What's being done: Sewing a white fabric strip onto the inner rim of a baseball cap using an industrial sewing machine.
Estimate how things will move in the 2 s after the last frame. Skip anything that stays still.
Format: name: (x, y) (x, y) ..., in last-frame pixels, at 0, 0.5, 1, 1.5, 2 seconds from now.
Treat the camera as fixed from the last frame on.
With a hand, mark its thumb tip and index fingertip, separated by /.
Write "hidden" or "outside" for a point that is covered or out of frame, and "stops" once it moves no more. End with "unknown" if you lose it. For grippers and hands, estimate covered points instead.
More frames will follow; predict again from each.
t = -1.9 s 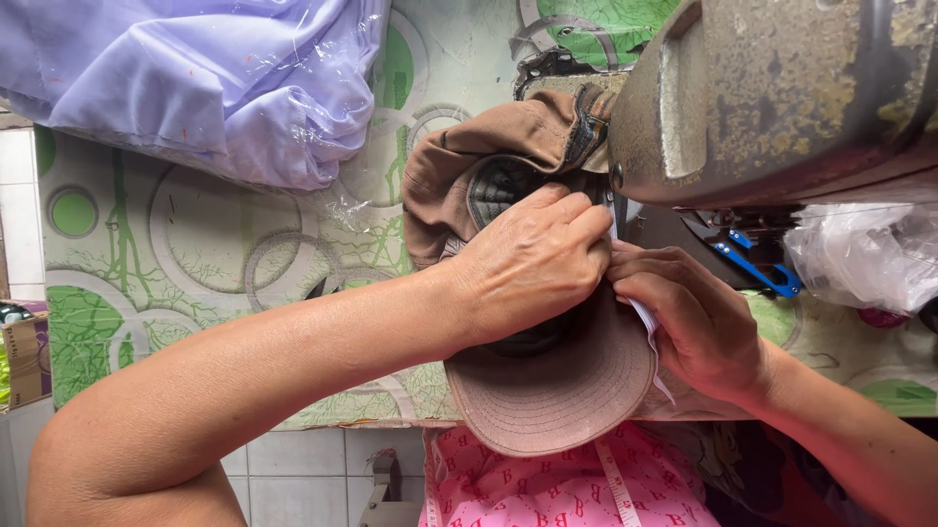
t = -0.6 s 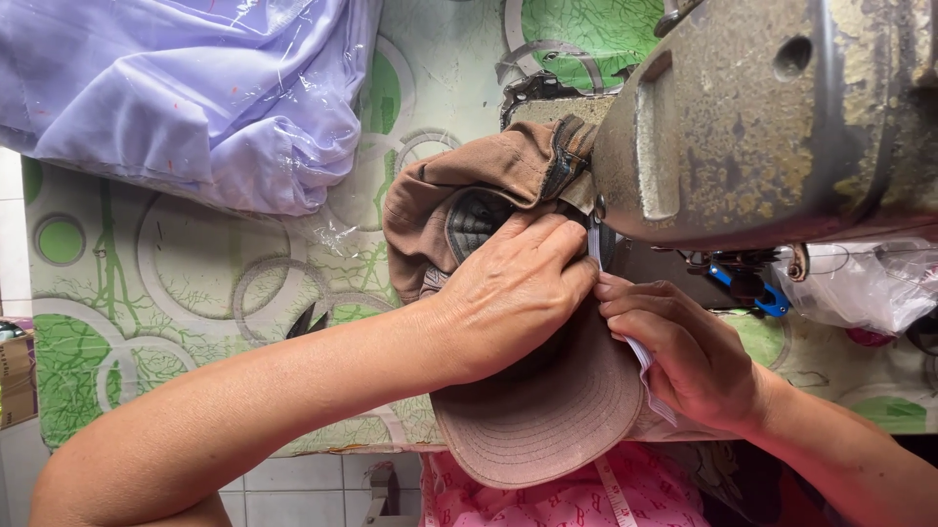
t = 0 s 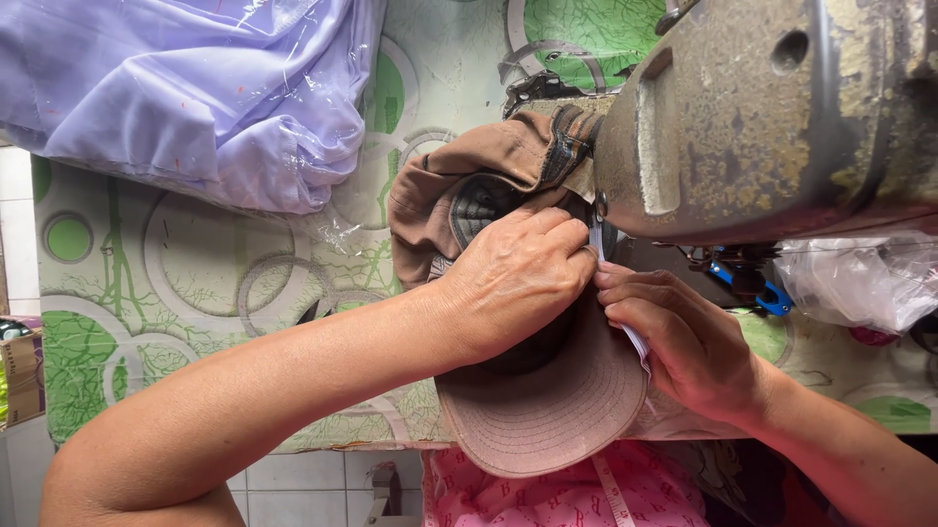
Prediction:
brown baseball cap: (520, 296) (521, 285) (522, 277) (518, 272) (518, 265)
white fabric strip: (633, 337) (631, 325) (631, 321) (627, 321) (626, 315)
left hand: (573, 263)/(563, 279) (574, 250)/(564, 264) (582, 242)/(563, 258) (571, 236)/(555, 248) (561, 227)/(555, 241)
right hand: (622, 335)/(611, 310) (623, 316)/(604, 299) (619, 305)/(608, 297) (615, 306)/(599, 296) (614, 302)/(597, 293)

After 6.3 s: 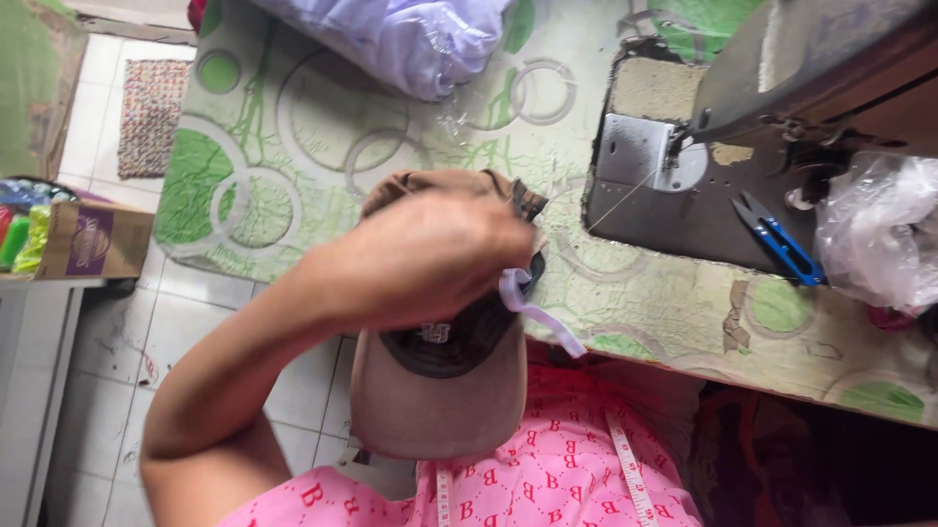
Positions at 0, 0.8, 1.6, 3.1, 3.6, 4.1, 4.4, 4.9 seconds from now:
brown baseball cap: (444, 315) (438, 335) (423, 340) (559, 322) (552, 327) (568, 337) (576, 337) (573, 330)
white fabric strip: (535, 312) (497, 311) (472, 334) (637, 325) (589, 335) (608, 342) (608, 351) (601, 351)
blue thread snips: (780, 243) (595, 261) hidden (675, 227) stops
left hand: (505, 262)/(496, 270) (439, 229)/(446, 221) (450, 246)/(444, 228) (453, 200)/(472, 196) (536, 231)/(505, 210) (476, 253)/(524, 264) (500, 300)/(512, 306) (570, 313)/(559, 302)
right hand: (906, 347)/(895, 329) (602, 278)/(601, 251) (576, 234)/(582, 224) (625, 273)/(617, 255) (587, 268)/(613, 255) (658, 274)/(645, 273) (657, 281)/(645, 280) (652, 286)/(638, 271)

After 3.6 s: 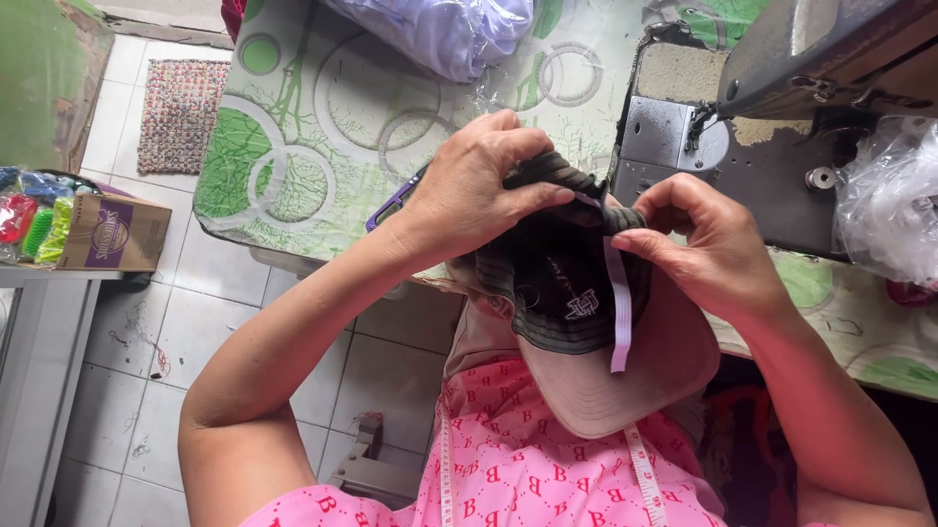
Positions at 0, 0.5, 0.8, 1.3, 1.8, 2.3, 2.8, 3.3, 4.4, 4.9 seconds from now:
brown baseball cap: (583, 293) (601, 300) (610, 298) (606, 292) (605, 303) (612, 306) (622, 323) (651, 336) (647, 322) (654, 312)
white fabric strip: (620, 300) (641, 303) (642, 311) (634, 312) (634, 312) (672, 323) (675, 335) (708, 347) (726, 262) (709, 285)
left hand: (571, 195)/(541, 176) (516, 212)/(564, 220) (540, 255)/(553, 259) (607, 268)/(596, 259) (629, 243)/(591, 207) (619, 293)/(598, 287) (629, 255)/(609, 251) (594, 233)/(588, 221) (651, 223)/(677, 224) (642, 234)/(654, 225)
right hand: (616, 239)/(642, 225) (686, 244)/(675, 241) (686, 250)/(675, 247) (682, 254)/(669, 237) (654, 246)/(653, 232) (671, 250)/(654, 230) (654, 272)/(643, 255) (667, 276)/(651, 280) (755, 281)/(758, 272) (872, 247)/(870, 228)

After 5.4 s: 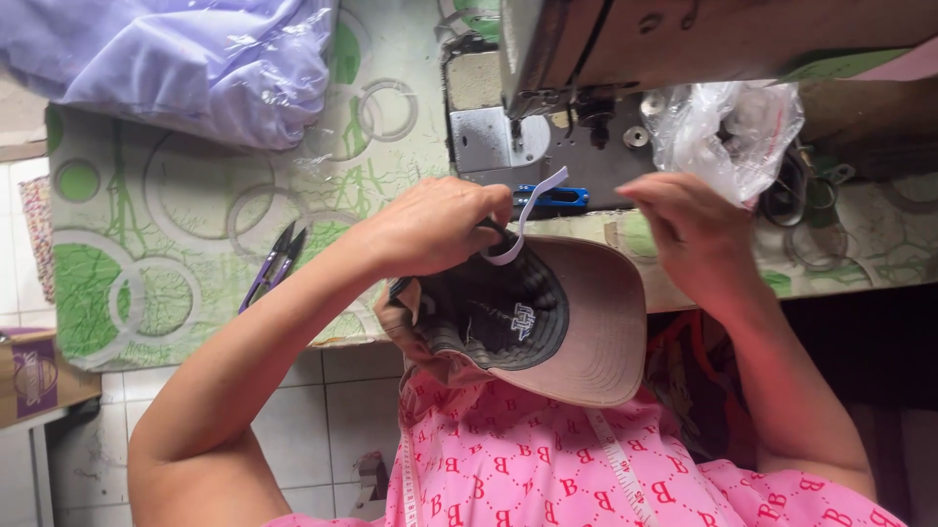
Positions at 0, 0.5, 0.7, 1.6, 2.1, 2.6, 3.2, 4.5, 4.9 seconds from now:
brown baseball cap: (516, 310) (507, 316) (504, 315) (505, 314) (491, 318) stops
white fabric strip: (525, 217) (501, 217) (495, 212) (507, 198) (475, 180) (473, 188) (471, 215) (470, 191) (473, 193)
blue thread snips: (545, 198) (591, 167) (601, 202) (561, 264) (505, 232) (502, 228) hidden hidden hidden
left hand: (489, 236)/(495, 224) (475, 228)/(474, 230) (464, 223)/(473, 224) (480, 231)/(477, 232) (475, 218)/(467, 218) (477, 221)/(464, 221) (485, 218)/(473, 219) (485, 218)/(477, 216) (485, 213)/(478, 209)
right hand: (641, 203)/(625, 195) (616, 185)/(609, 170) (600, 216)/(600, 209) (550, 249)/(536, 247) (496, 243)/(511, 235) (492, 240)/(507, 234) (472, 238)/(480, 233) (484, 232)/(478, 229) (484, 228)/(486, 234)

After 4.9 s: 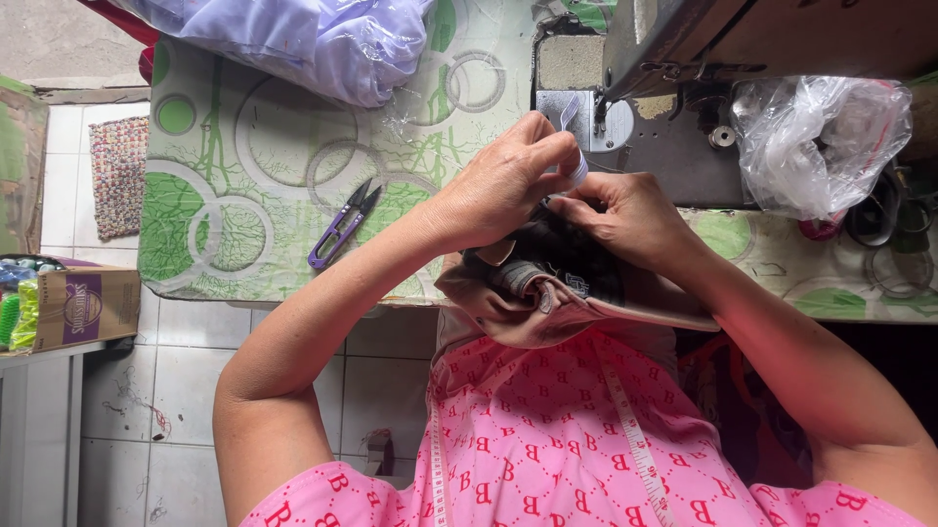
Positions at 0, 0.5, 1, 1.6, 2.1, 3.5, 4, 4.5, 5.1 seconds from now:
brown baseball cap: (564, 285) (581, 282) (568, 269) (570, 298) (576, 305) (592, 305) (587, 315) (584, 321) (583, 322)
white fabric strip: (575, 154) (615, 151) (930, 173) (899, 208) stops
blue thread snips: hidden (688, 160) (709, 172) stops
left hand: (570, 182)/(565, 177) (596, 208)/(602, 206) (537, 177)/(527, 156) (523, 218)/(522, 206) (520, 238)/(522, 225) (550, 231)/(543, 212) (551, 217)/(570, 211) (592, 252)/(576, 217) (580, 259)/(571, 238)
right hand: (559, 202)/(559, 209) (682, 210)/(678, 153) outside/(917, 198) (584, 246)/(573, 210) (603, 251)/(579, 238) (613, 249)/(599, 226) (597, 258)/(598, 240) (588, 241)/(599, 239) (596, 253)/(599, 253)

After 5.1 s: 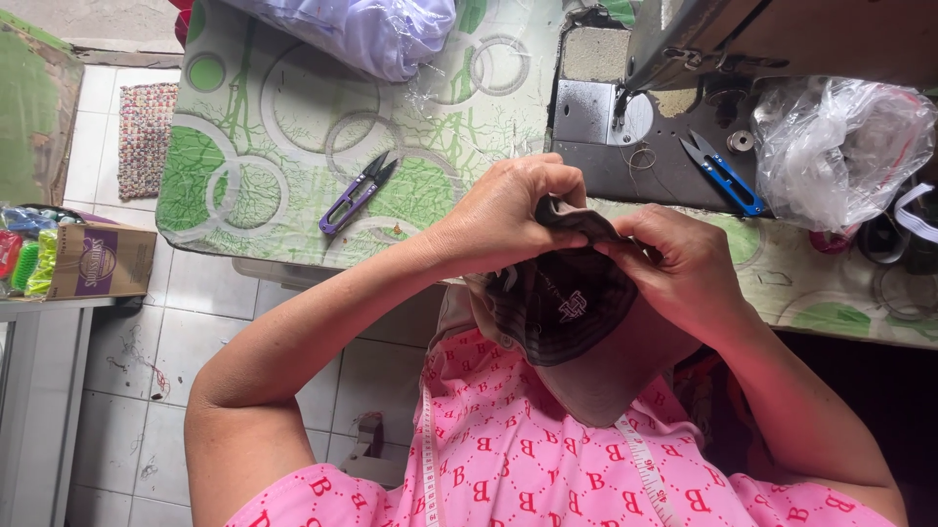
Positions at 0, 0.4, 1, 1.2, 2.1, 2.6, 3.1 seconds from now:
brown baseball cap: (582, 305) (581, 303) (584, 306) (583, 305) (476, 117) (486, 115) (488, 110)
left hand: (585, 241)/(578, 219) (591, 242)/(586, 219) (585, 226)/(576, 211) (586, 235)/(569, 220) (536, 216)/(536, 216) (548, 214)/(553, 202) (552, 203)/(549, 200)
right hand: (601, 238)/(604, 238) (597, 236)/(600, 237) (597, 256)/(597, 246) (600, 260)/(599, 248) (534, 158)/(537, 150) (576, 136)/(548, 159) (589, 128)/(549, 156)

